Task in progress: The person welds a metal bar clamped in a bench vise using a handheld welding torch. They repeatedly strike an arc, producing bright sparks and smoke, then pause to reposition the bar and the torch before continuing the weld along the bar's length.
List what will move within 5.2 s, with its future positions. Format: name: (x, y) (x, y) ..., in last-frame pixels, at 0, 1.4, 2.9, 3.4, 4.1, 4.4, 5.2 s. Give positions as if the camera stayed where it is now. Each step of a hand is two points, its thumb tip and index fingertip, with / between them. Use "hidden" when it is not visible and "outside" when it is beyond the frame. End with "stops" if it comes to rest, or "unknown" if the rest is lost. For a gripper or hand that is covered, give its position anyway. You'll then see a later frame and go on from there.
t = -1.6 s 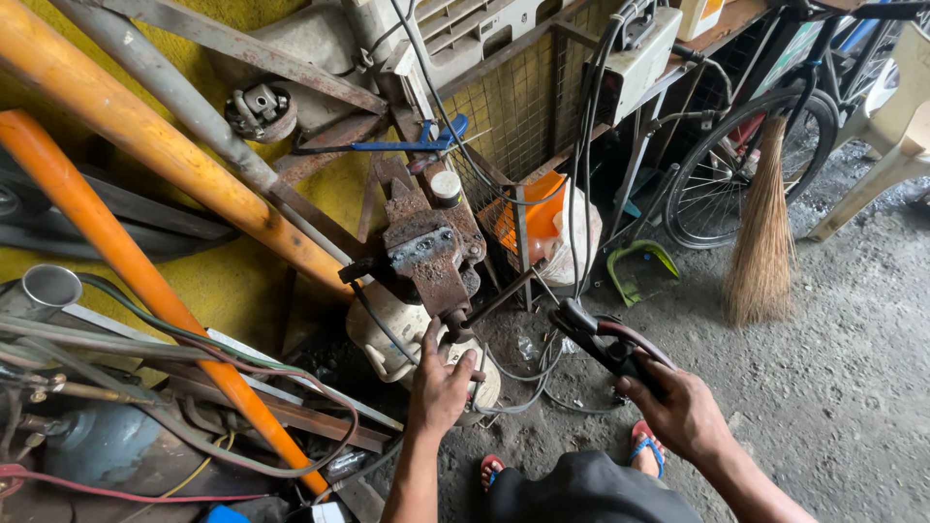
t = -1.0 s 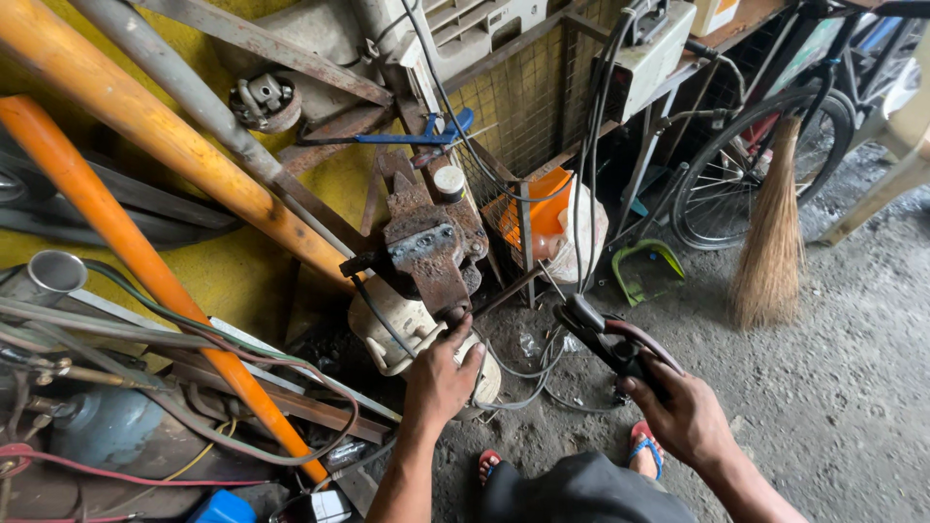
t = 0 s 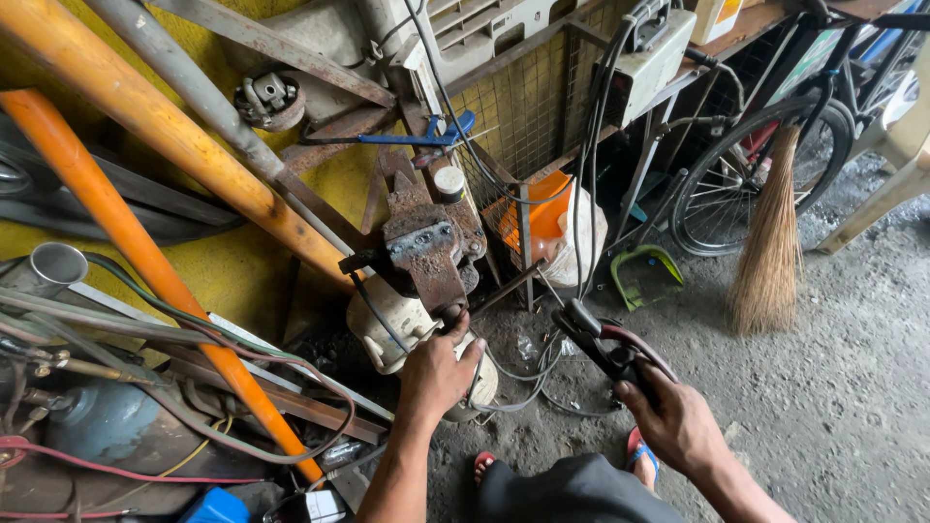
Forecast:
black welding electrode holder: (607, 349) (603, 341) (745, 446) (696, 364) (642, 363) (645, 370) (555, 353)
spatter-covered metal bar with ground cable: (363, 260) (363, 260) (338, 239) (291, 346) (457, 300) (461, 305) (463, 305)
left hand: (481, 346)/(465, 320) (482, 349)/(463, 317) (289, 272)/(303, 268) (236, 359)/(260, 363) (422, 337)/(438, 347) (427, 357)/(439, 361) (442, 359)/(455, 372)
right hand: (626, 392)/(639, 369) (622, 385)/(636, 367) (737, 487)/(742, 473) (697, 399)/(699, 390) (653, 398)/(657, 385) (652, 404)/(659, 396) (577, 388)/(599, 363)

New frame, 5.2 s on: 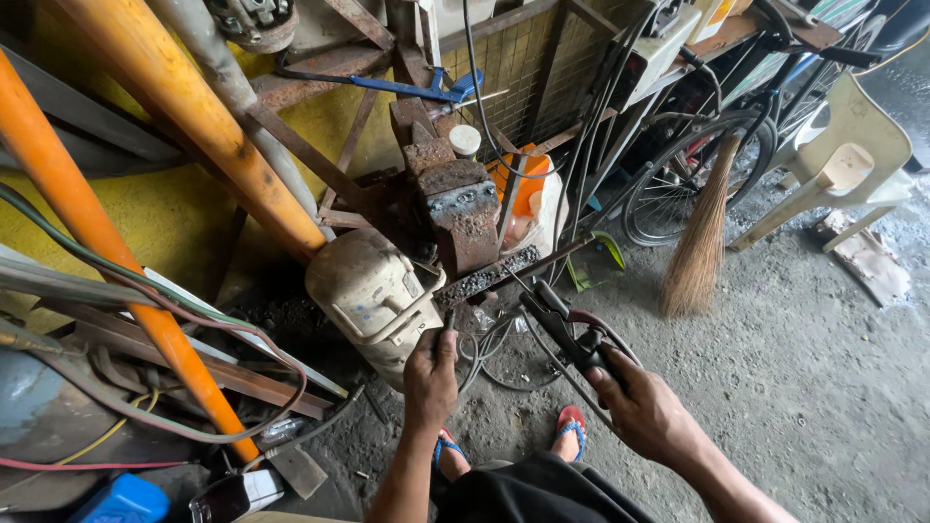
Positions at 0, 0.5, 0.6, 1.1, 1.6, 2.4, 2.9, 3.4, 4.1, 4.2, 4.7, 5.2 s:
black welding electrode holder: (568, 334) (553, 325) (548, 326) (559, 314) (558, 311) (562, 337) (580, 299) (556, 324) (548, 321) (554, 333) (538, 317) (546, 311)
spatter-covered metal bar with ground cable: (488, 276) (480, 276) (479, 273) (479, 271) (479, 270) (468, 274) (462, 277) (464, 286) stops
left hand: (447, 333)/(457, 349) (450, 332)/(458, 349) (450, 330)/(459, 347) (449, 328)/(458, 346) (448, 327)/(459, 342) (456, 342)/(460, 355) (436, 335)/(443, 351) (441, 340)/(439, 352) (442, 342)/(448, 355) (440, 340)/(447, 353) (441, 345)/(445, 361) (442, 347)/(444, 371)
right hand: (596, 369)/(608, 347) (570, 369)/(584, 359) (564, 373)/(583, 358) (571, 359)/(588, 347) (578, 354)/(586, 344) (559, 376)/(564, 337) (584, 351)/(601, 335) (569, 358)/(593, 334) (570, 374)/(565, 343) (567, 373)/(567, 357) (552, 360)/(572, 331) (558, 357)/(580, 331)

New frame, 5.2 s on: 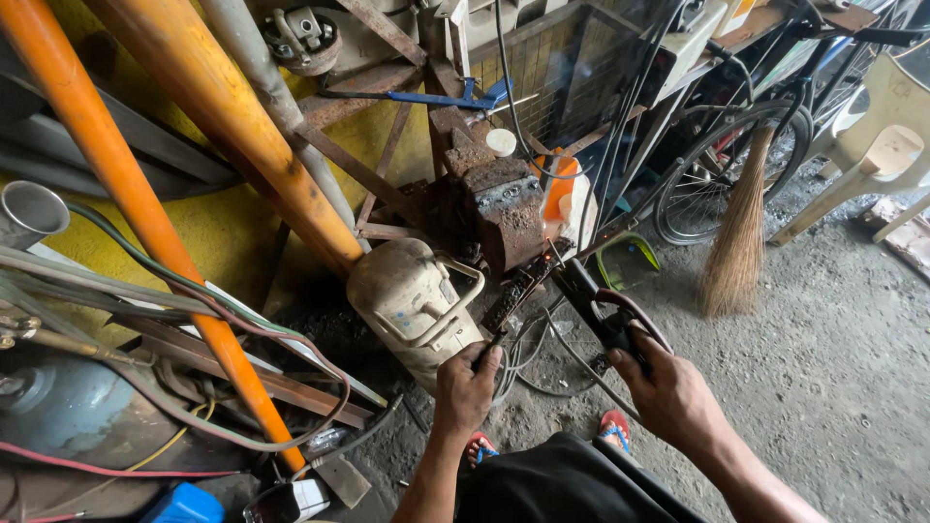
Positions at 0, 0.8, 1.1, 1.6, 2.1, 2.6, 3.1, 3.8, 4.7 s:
black welding electrode holder: (599, 309) (596, 319) (597, 318) (598, 313) (611, 298) (640, 249) (672, 267) (629, 312) (661, 323)
spatter-covered metal bar with ground cable: (519, 289) (521, 288) (520, 288) (520, 289) (525, 283) (525, 279) (523, 283) (510, 299) (495, 295)
left hand: (495, 347)/(496, 372) (493, 349)/(500, 364) (494, 350)/(498, 363) (494, 349)/(498, 359) (493, 345)/(498, 362) (497, 342)/(502, 356) (508, 335)/(508, 360) (478, 358)/(473, 358) (482, 330)/(469, 329)
right hand: (615, 355)/(633, 330) (615, 361)/(635, 335) (616, 361)/(635, 334) (619, 358)/(639, 336) (637, 339)/(643, 332) (681, 311)/(692, 291) (695, 334)/(711, 281) (663, 363)/(668, 314) (670, 359)/(644, 313)

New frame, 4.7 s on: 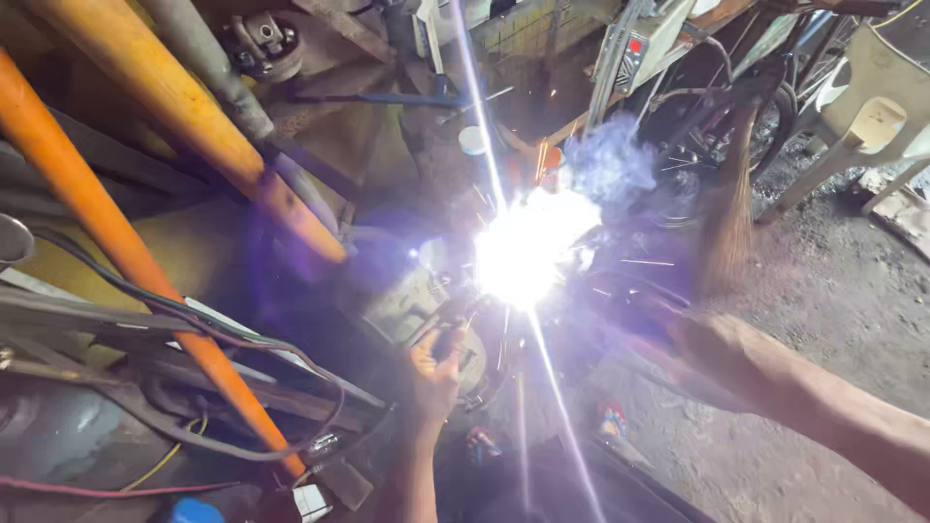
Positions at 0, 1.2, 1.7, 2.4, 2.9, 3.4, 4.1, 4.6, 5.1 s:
black welding electrode holder: (634, 312) (688, 301) (703, 316) (691, 314) (701, 291) (683, 303) (679, 309) stops
spatter-covered metal bar with ground cable: (472, 295) (491, 290) (501, 289) (494, 291) stops
left hand: (460, 330)/(448, 330) (474, 337)/(454, 337) (476, 336)/(469, 333) (472, 339)/(465, 340) (473, 340)/(463, 335) (474, 343)/(468, 342) (472, 344)/(447, 347) (474, 343)/(453, 348) (475, 344)/(466, 351)
right hand: (644, 347)/(617, 304) (708, 359)/(726, 307) (712, 358)/(718, 303) (706, 360)/(711, 311) (715, 353)/(734, 321) (703, 365)/(724, 316) (695, 368)/(716, 317) stops

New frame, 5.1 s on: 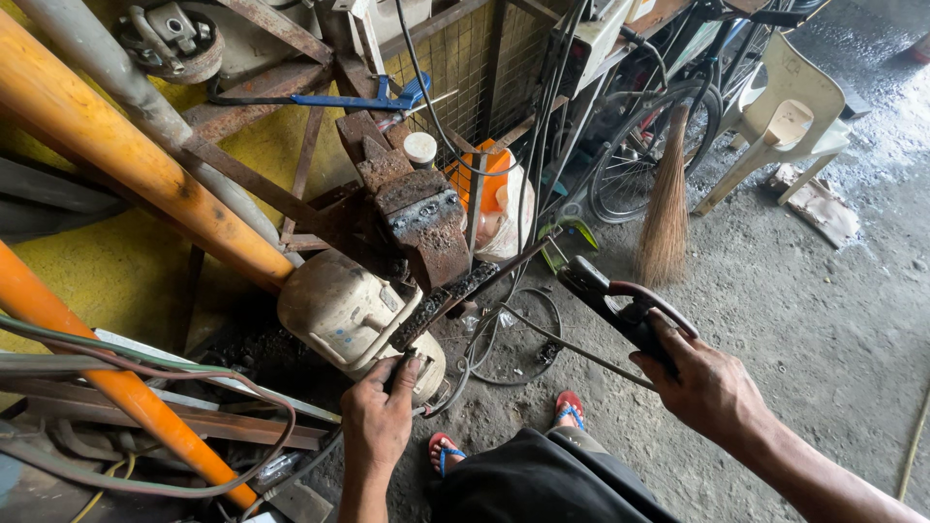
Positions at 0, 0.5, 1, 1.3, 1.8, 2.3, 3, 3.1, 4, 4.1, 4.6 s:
black welding electrode holder: (615, 307) (613, 306) (609, 304) (613, 304) (621, 298) (610, 303) (620, 288) (618, 290) (616, 296) (614, 276) (613, 284)
left hand: (416, 357)/(411, 363) (417, 359)/(404, 362) (418, 360)/(402, 364) (416, 360)/(398, 362) (439, 374)/(438, 391) (442, 377)/(437, 394) (439, 375)/(433, 384) (439, 372)/(432, 382) (440, 373)/(431, 373) (438, 369)/(427, 363) (432, 370)/(425, 373)
right hand: (634, 364)/(649, 313) (636, 364)/(647, 310) (631, 363)/(647, 312) (632, 360)/(648, 309) (638, 356)/(659, 306) (629, 360)/(646, 314) (640, 345)/(659, 301) (639, 340)/(648, 291) (636, 338)/(638, 281) (638, 335)/(644, 294) (631, 342)/(655, 297)

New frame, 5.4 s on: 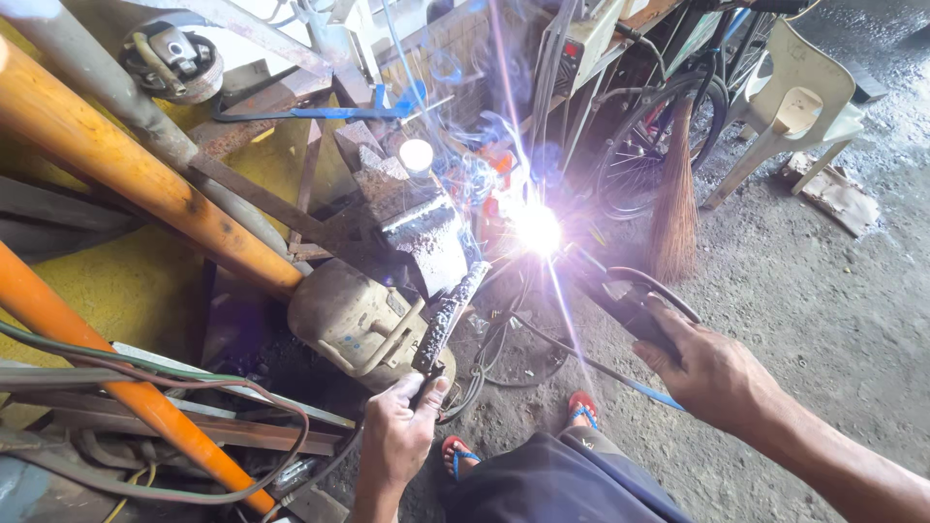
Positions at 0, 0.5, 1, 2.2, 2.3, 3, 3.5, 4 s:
black welding electrode holder: (616, 301) (626, 306) (649, 273) (615, 307) (615, 307) (618, 313) (618, 315) (610, 312)
right hand: (636, 347)/(649, 294) (656, 359)/(637, 288) (659, 334)/(666, 293) (633, 364)/(651, 316) (632, 365)/(650, 315) (635, 368)/(648, 319) (637, 367)/(626, 312) (630, 362)/(612, 308)

